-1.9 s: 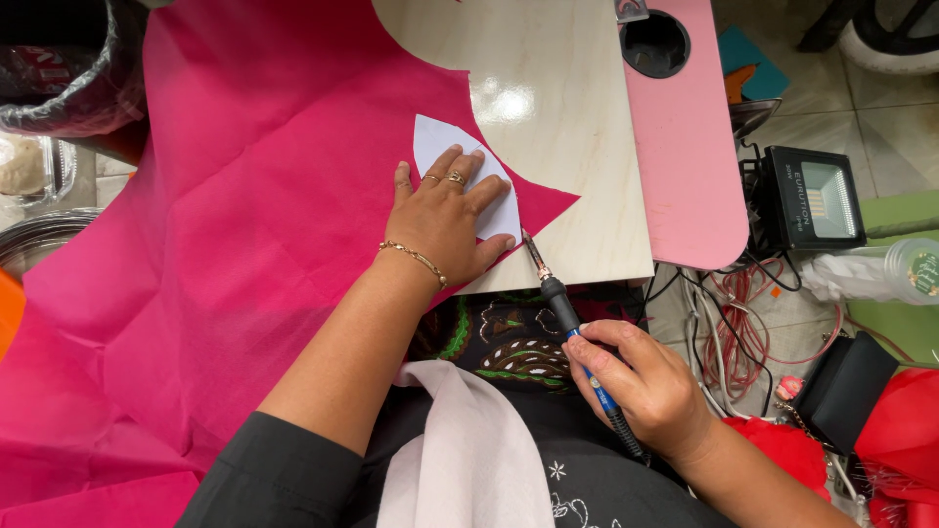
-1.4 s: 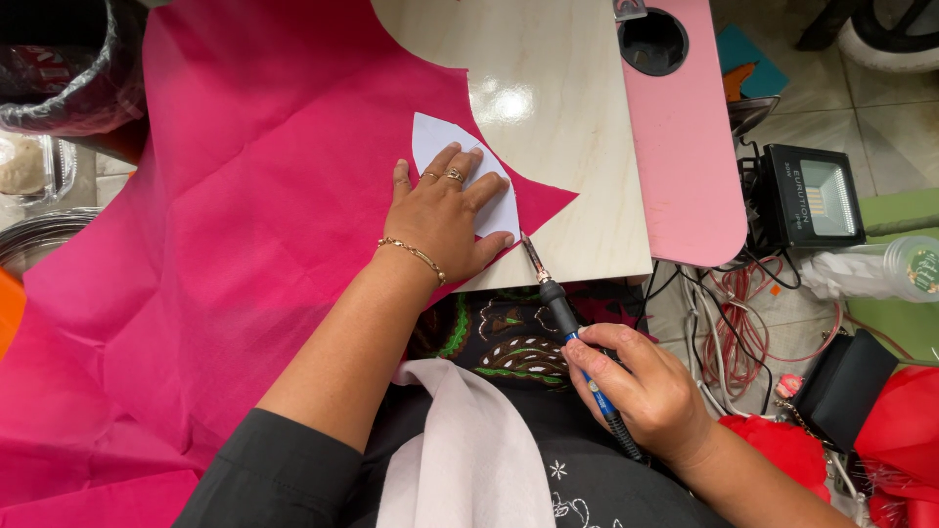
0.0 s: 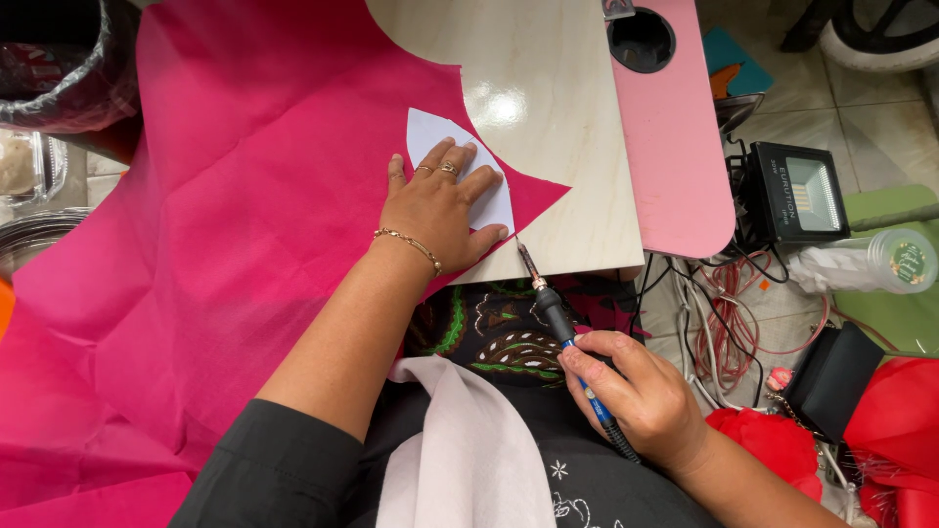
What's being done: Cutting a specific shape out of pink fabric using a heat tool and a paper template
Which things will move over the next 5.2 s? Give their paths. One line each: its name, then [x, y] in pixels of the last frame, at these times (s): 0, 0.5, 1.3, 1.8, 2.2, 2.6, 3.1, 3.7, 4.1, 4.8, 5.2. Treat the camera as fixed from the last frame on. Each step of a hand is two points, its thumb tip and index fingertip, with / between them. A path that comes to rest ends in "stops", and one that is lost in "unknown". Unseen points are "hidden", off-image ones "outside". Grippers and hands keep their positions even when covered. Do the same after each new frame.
blue and black soldering iron: [571, 346] [634, 311] [578, 106] [573, 32] [555, 12] [504, 30] [506, 45] [495, 73] [483, 65] [568, 115] [551, 118]
white petal-shaped paper template: [462, 167] [461, 167] [461, 165] [459, 167] [456, 170] [456, 169] [456, 178] [450, 203] [449, 204] [460, 205] [462, 203]
triangular pink fabric scrap: hidden hidden [532, 177] [539, 115] [523, 102] [512, 104] [512, 113] [504, 144] [510, 136] [520, 123] [520, 123]
left hand: [505, 230]/[489, 180] [507, 231]/[491, 179] [504, 229]/[494, 183] [505, 230]/[492, 181] [499, 229]/[489, 181] [500, 228]/[490, 178] [498, 242]/[491, 191] [485, 271]/[484, 219] [485, 269]/[484, 217] [475, 230]/[444, 165] [479, 230]/[430, 150]
right hand: [574, 361]/[573, 351] [627, 331]/[634, 323] [527, 158]/[561, 127] [532, 91]/[560, 64] [516, 83]/[542, 54] [469, 104]/[497, 65] [470, 117]/[498, 77] [459, 146]/[485, 107] [453, 138]/[474, 96] [571, 133]/[574, 120] [551, 137]/[553, 121]

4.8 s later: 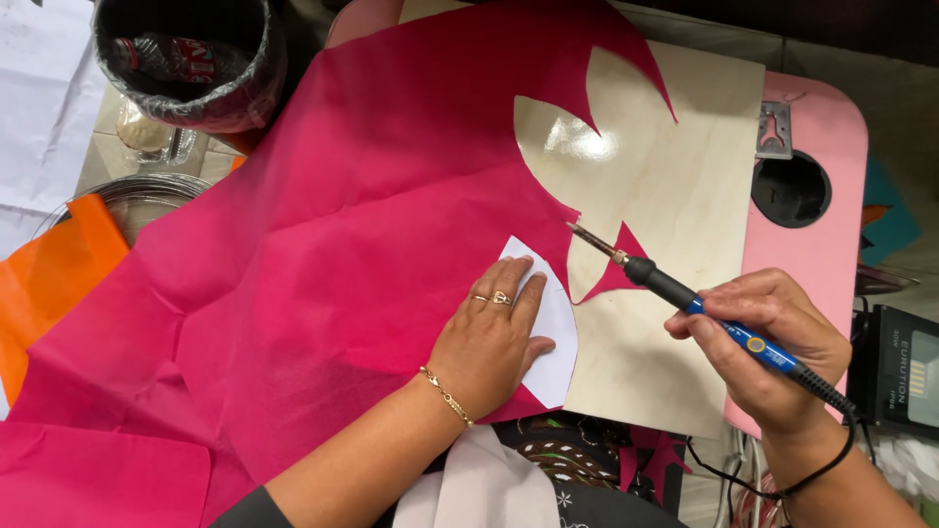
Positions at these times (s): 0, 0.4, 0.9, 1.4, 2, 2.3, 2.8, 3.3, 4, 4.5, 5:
blue and black soldering iron: [695, 304] [674, 293] [649, 285] [648, 286] [650, 289] [660, 297] [670, 312] [678, 326] [687, 344] [658, 305] [645, 298]
left hand: [548, 348]/[538, 278] [552, 347]/[529, 260] stops
right hand: [693, 321]/[701, 313] [666, 311]/[674, 297] [648, 302]/[649, 288] [643, 304]/[651, 293] [648, 306]/[651, 295] [655, 314]/[658, 304] [664, 328]/[668, 318] [675, 343]/[677, 333] [684, 362]/[686, 350] [653, 325]/[661, 314] [642, 316]/[646, 303]

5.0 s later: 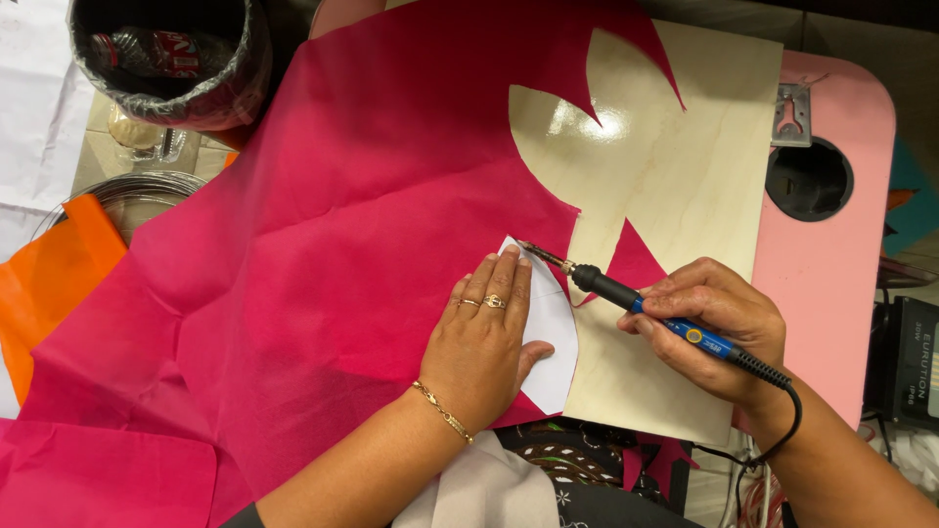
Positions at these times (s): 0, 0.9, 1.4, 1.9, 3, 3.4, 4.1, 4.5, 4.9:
blue and black soldering iron: [646, 307] [678, 342] [686, 362] [688, 375] [714, 417] [632, 233] [588, 194] stops
left hand: [548, 353]/[527, 262] [549, 352]/[527, 263] [549, 352]/[526, 263] [549, 349]/[551, 286] [547, 351]/[549, 288] stops
right hand: [641, 326]/[646, 313] [677, 361]/[679, 349] [685, 382]/[691, 371] [684, 394]/[692, 382] [709, 430]/[720, 426] [579, 279]/[613, 247] [548, 245]/[573, 211] [548, 237]/[573, 203] [545, 253]/[573, 216]

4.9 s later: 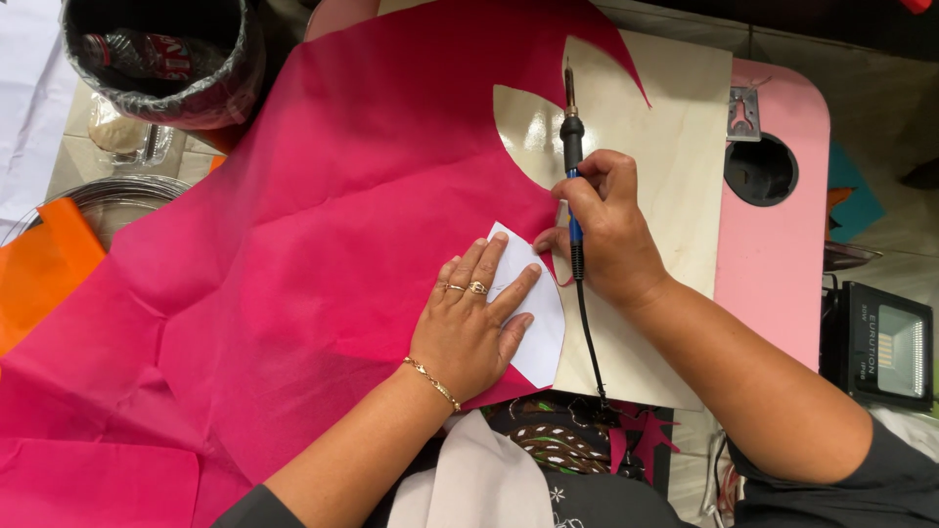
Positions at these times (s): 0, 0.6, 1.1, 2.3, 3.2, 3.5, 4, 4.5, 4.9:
blue and black soldering iron: [574, 175] [641, 313] [634, 364] [634, 362] [637, 363] [633, 355] [642, 369] [657, 383] [654, 207]
right hand: [535, 233]/[560, 196] [626, 334]/[624, 325] [628, 371]/[641, 361] [633, 366]/[639, 362] [634, 367]/[638, 365] [628, 359]/[633, 354] [636, 375]/[642, 371] [654, 401]/[660, 388] [587, 263]/[627, 226]

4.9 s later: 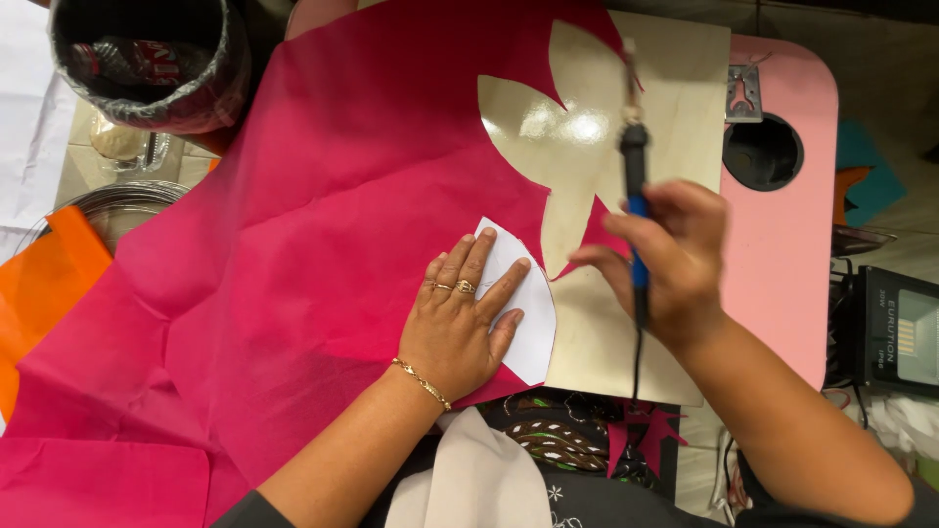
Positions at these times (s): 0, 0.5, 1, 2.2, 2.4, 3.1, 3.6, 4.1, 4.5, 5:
blue and black soldering iron: [637, 198] [553, 167] [567, 159] [633, 265] [624, 272] [609, 268] [604, 267] [608, 268] [612, 271] [618, 275]
left hand: [519, 312]/[525, 262] [518, 314]/[525, 264] [516, 315]/[523, 262] [515, 309]/[496, 240] stops
right hand: [569, 258]/[609, 218] [518, 227]/[540, 188] [523, 218]/[546, 184] [627, 282]/[632, 265] [625, 289]/[626, 271] [607, 283]/[613, 266] [602, 284]/[608, 267] [605, 287]/[611, 267] [610, 286]/[615, 271] [615, 290]/[616, 272]

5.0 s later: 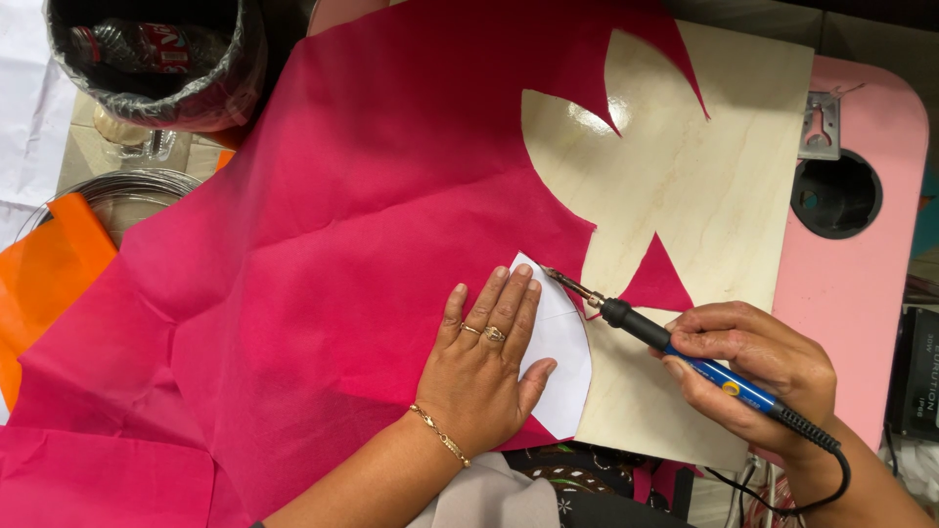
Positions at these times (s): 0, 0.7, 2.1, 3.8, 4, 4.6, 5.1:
blue and black soldering iron: [675, 346] [688, 358] [582, 185] [864, 127] [769, 140] [549, 159] [507, 161]
white petal-shaped paper template: [552, 345] [552, 344] [548, 352] [522, 302] stops
large pink fabric sheet: [342, 264] [342, 264] [342, 264] [295, 300] [294, 309] [280, 311] [280, 311]
left hand: [553, 361]/[538, 283] [553, 361]/[537, 286] [550, 366]/[534, 290] [576, 375]/[527, 300] [590, 402]/[529, 304] stops
right hand: [670, 362]/[674, 345] [683, 374]/[688, 355] [544, 234]/[569, 200] outside/[919, 120] [765, 147]/[791, 130] [535, 153]/[548, 149] [493, 178]/[504, 178]

